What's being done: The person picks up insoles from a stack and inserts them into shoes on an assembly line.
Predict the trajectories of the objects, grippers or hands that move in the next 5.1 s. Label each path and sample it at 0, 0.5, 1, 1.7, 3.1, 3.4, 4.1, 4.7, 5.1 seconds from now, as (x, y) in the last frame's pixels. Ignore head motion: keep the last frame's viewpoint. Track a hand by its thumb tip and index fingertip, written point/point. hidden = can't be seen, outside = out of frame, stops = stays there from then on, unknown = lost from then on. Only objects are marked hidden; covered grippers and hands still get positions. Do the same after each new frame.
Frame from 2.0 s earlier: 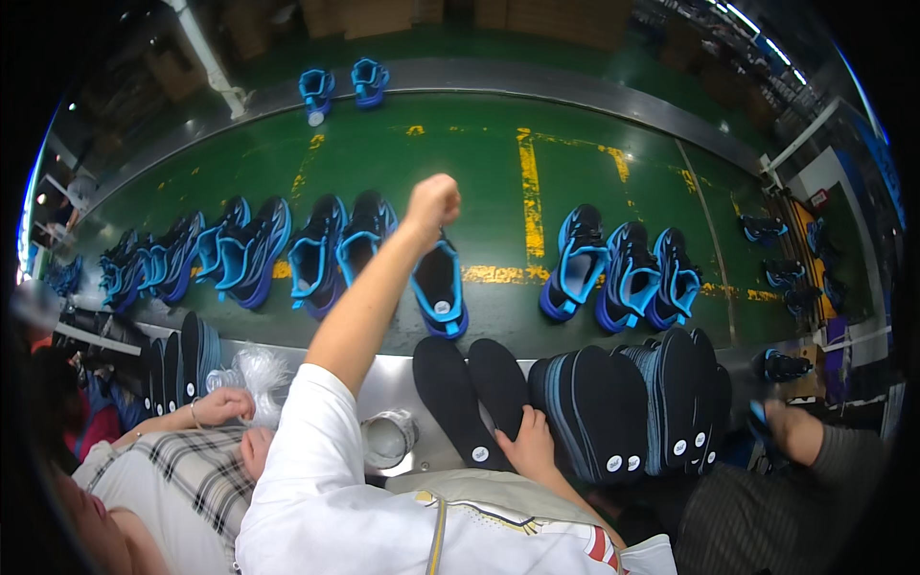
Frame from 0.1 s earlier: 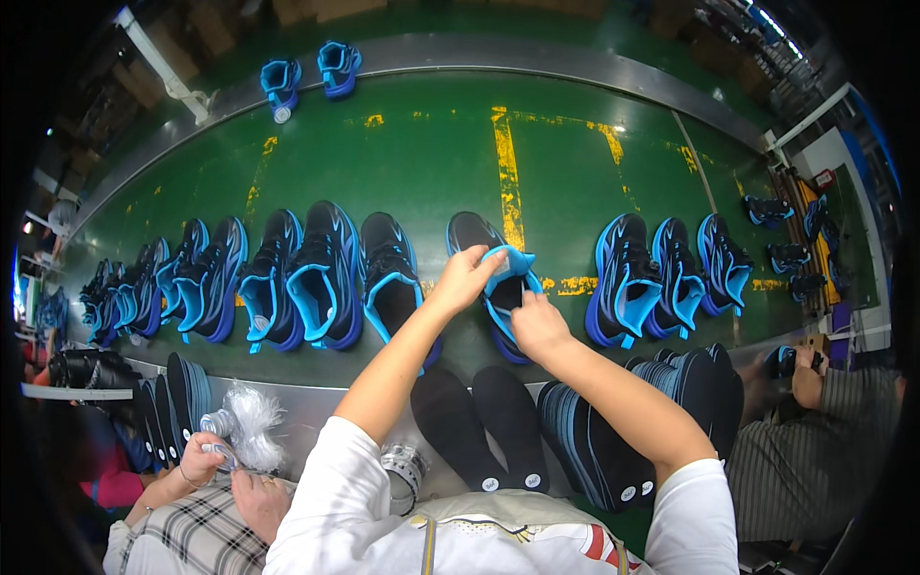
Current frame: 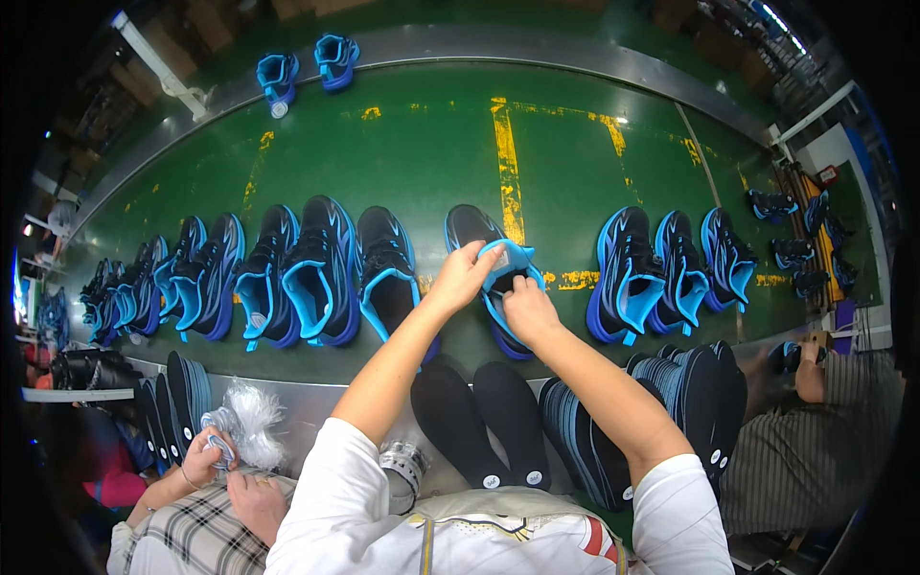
black and blue sneaker: (493, 280) (493, 281) (502, 276) (487, 272) (472, 264) stops
black and blue sneaker: (624, 276) (624, 276) (624, 276) (624, 276) (628, 275) (619, 277) (582, 282) stops
black insole with blue underside: (503, 289) (506, 297) (519, 303) (500, 291) (494, 280) stops
black insole with blue underside: (510, 421) (510, 421) (510, 421) (510, 421) (664, 394) (699, 314) (602, 289) (596, 285) (591, 290)
left hand: (499, 249)/(495, 260) (490, 253)/(487, 264) (503, 271)/(497, 250) (470, 255)/(466, 248) (635, 278)/(632, 243) (635, 259)/(635, 238) (598, 243)/(576, 258) (602, 249)/(582, 260) (595, 250)/(578, 264)
right hand: (511, 306)/(514, 304) (518, 321)/(523, 316) (510, 347)/(534, 352) (517, 349)/(522, 339) (673, 438)/(670, 422) (698, 375)/(704, 370) (600, 309)/(599, 304) (588, 311)/(586, 310) (586, 320)/(587, 318)

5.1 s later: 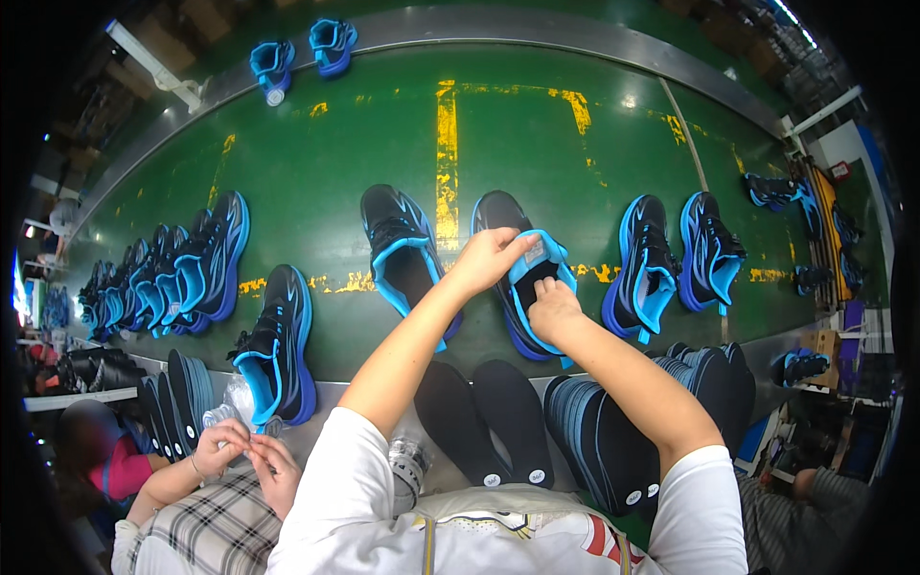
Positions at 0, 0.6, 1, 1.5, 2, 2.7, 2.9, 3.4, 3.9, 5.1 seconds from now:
black and blue sneaker: (640, 267) (640, 267) (640, 267) (640, 267) (640, 267) (648, 271) (648, 270) (602, 274) (599, 271) (596, 280)
black insole with blue underside: (535, 285) (540, 288) (540, 328) (528, 281) (529, 293) (562, 303) stops
black insole with blue underside: (513, 423) (513, 423) (513, 423) (513, 423) (541, 410) (553, 418) (566, 424) (679, 361) (617, 287) (600, 291)
left hand: (534, 240)/(518, 256) (536, 264)/(529, 239) (525, 305)/(521, 294) (512, 256)/(507, 248) (500, 222)/(489, 224) (654, 282)/(674, 254) (656, 255)/(663, 235) (613, 238)/(589, 239) (613, 246)/(601, 248) (612, 244)/(594, 235)
right hand: (538, 316)/(542, 314) (524, 336)/(540, 335) (551, 407)/(545, 384) (526, 340)/(527, 327) (538, 440)/(546, 414) (551, 459)/(574, 427) (583, 470)/(582, 454) (685, 361)/(683, 362) (618, 319)/(627, 301) (611, 318)/(606, 313)

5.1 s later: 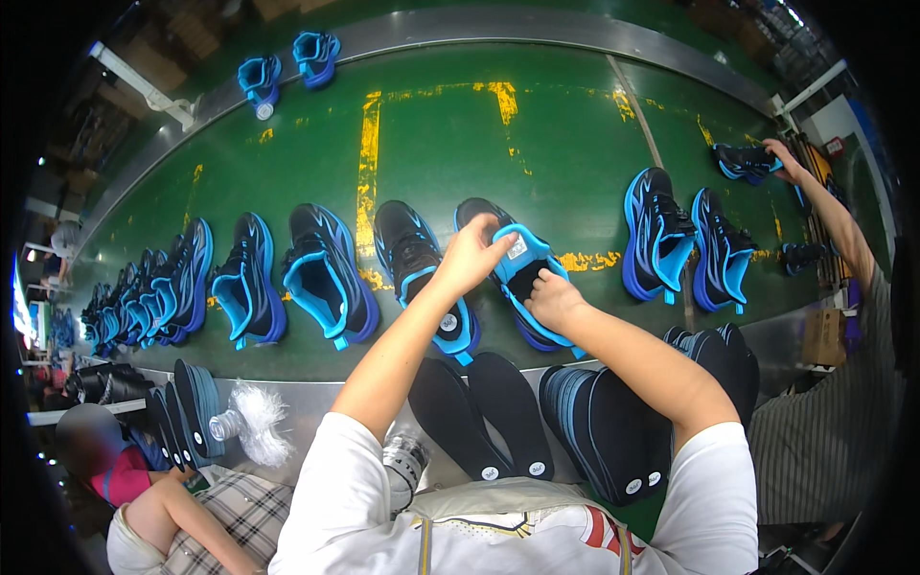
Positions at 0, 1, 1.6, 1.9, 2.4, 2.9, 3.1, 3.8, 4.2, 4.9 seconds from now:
black and blue sneaker: (515, 275) (501, 275) (505, 260) (492, 250) stops
black and blue sneaker: (657, 234) (657, 234) (649, 236) (583, 249) (587, 255) (584, 246) (587, 247) (575, 256) stops
black insole with blue underside: (528, 285) (520, 294) (516, 273) stops
black insole with blue underside: (510, 415) (510, 415) (510, 415) (510, 415) (543, 402) (683, 301) (633, 284) (578, 262) (590, 273) (580, 262)
left hand: (515, 236)/(500, 228) (495, 265)/(485, 261) (490, 224)/(478, 235) (460, 238)/(441, 245) (566, 211)/(544, 223) (595, 247)/(585, 213) (602, 223)/(587, 209) (583, 217)/(574, 234) (589, 219)/(569, 225) (585, 216)/(567, 240)
right hand: (539, 313)/(537, 307) (549, 354)/(557, 348) (636, 285)/(643, 277) (572, 335)/(583, 310) (487, 461)/(509, 435) (701, 363)/(709, 353) (663, 321)/(668, 321) (585, 283)/(586, 279) (592, 313)/(600, 300) (575, 290)/(575, 284)

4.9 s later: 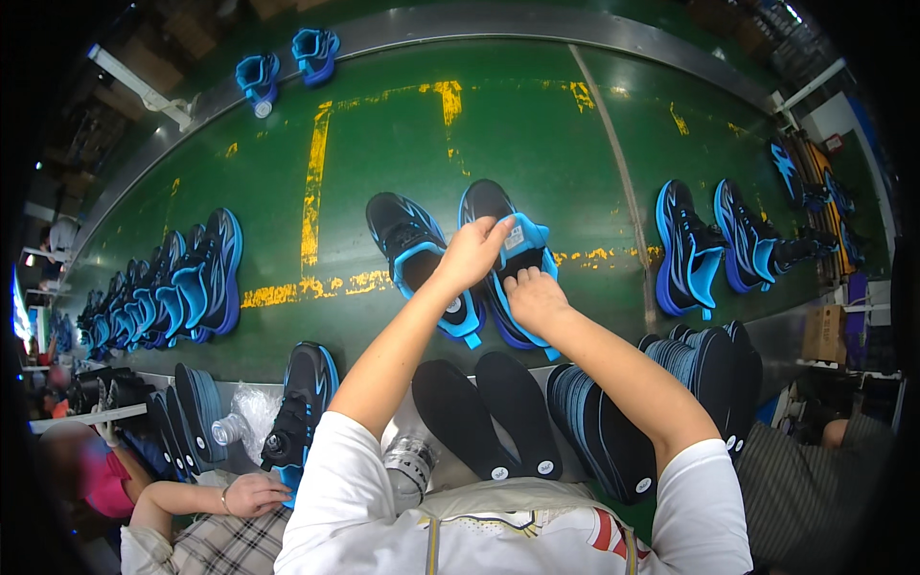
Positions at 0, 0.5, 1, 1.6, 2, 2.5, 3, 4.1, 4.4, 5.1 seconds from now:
black and blue sneaker: (509, 263) (509, 262) (509, 263) (507, 260) (508, 258) (505, 267) (513, 266) (528, 258) stops
black and blue sneaker: (689, 249) (689, 249) (689, 249) (689, 249) (689, 249) (689, 249) (689, 249) (694, 249) (673, 232) (621, 267)
black insole with blue underside: (523, 267) (519, 273) (521, 275) (522, 278) (523, 279) (531, 310) (529, 288) (564, 300) stops
black insole with blue underside: (517, 413) (517, 413) (517, 413) (517, 413) (517, 413) (517, 413) (561, 396) (577, 411) (596, 401) (682, 329)
left hand: (512, 220)/(495, 247) (511, 227)/(498, 218) (519, 231)/(503, 236) (512, 231)/(485, 223) (517, 244)/(506, 228) (504, 293)/(495, 288) (502, 254)/(495, 245) (697, 233)/(695, 204) (676, 210)/(662, 185) (629, 223)/(601, 232)
right hand: (515, 297)/(517, 291) (516, 326)/(530, 323) (499, 289)/(494, 263) (512, 295)/(513, 279) (526, 341)/(530, 315) (551, 393)/(548, 372) (547, 419)/(546, 388) (565, 450)/(587, 413) (592, 450)/(606, 425) (671, 316)/(673, 322)

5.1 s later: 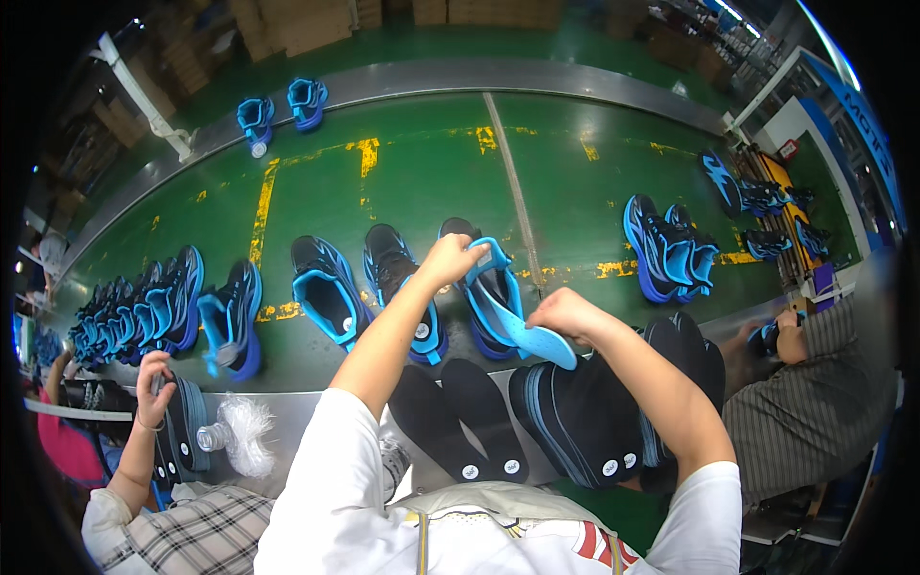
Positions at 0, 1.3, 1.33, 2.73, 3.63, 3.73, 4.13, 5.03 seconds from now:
black and blue sneaker: (486, 287) (480, 292) (482, 292) (467, 268) (468, 272) (467, 271) (474, 279) (469, 279)
black and blue sneaker: (658, 250) (658, 250) (658, 250) (658, 250) (658, 250) (658, 250) (658, 250) (568, 253)
black insole with blue underside: (526, 331) (489, 304) (490, 304) (476, 282) (479, 288) (481, 288) (494, 314) (474, 289)
left hand: (486, 247)/(465, 259) (479, 261)/(468, 278) (479, 260)/(468, 278) (450, 251)/(443, 237) (456, 259)/(450, 250) (456, 261)/(450, 252) (471, 294)/(465, 286) (437, 238)/(439, 250)
right hand: (526, 323)/(532, 329) (502, 326)/(505, 323) (504, 328)/(506, 323) (502, 330)/(505, 322) (481, 353)/(479, 307) (487, 345)/(486, 312) (520, 374)/(515, 354) (576, 302)/(581, 293)

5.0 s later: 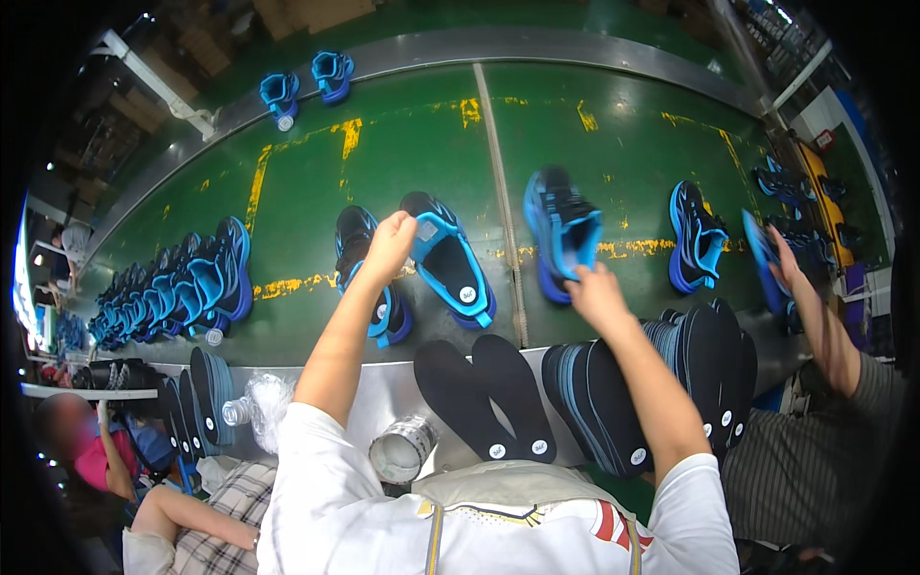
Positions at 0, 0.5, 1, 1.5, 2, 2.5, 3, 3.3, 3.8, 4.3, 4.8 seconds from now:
black and blue sneaker: (562, 234) (530, 250) (526, 246) (546, 246) (541, 245) (538, 246) (532, 247) (530, 244) (526, 251) (533, 252) (533, 255)
black and blue sneaker: (696, 237) (696, 237) (696, 237) (696, 237) (696, 237) (696, 237) (696, 237) (696, 237) (696, 237) (681, 242) (603, 237)
black insole with blue underside: (513, 398) (516, 387) (623, 311) (565, 253) (562, 254) (555, 253) (548, 256) (550, 262) (547, 280) (548, 269) (542, 267)
left hand: (412, 221)/(416, 232) (436, 213)/(432, 234) (544, 226)/(532, 203) (557, 209)/(531, 229) (560, 217)/(537, 214) (550, 216)/(538, 232) (536, 215)/(523, 204) (544, 240)/(536, 222) (525, 269)/(523, 265) (524, 235)/(519, 231) (505, 213)/(512, 221)
right hand: (568, 288)/(576, 277) (470, 436)/(486, 410) (632, 372)/(635, 339) (586, 281)/(585, 279) (572, 292)/(581, 279) (554, 275)/(556, 277) (550, 286)/(556, 284) (546, 305)/(556, 300) (561, 342)/(564, 332) (678, 284)/(687, 278) (578, 337)/(581, 310)

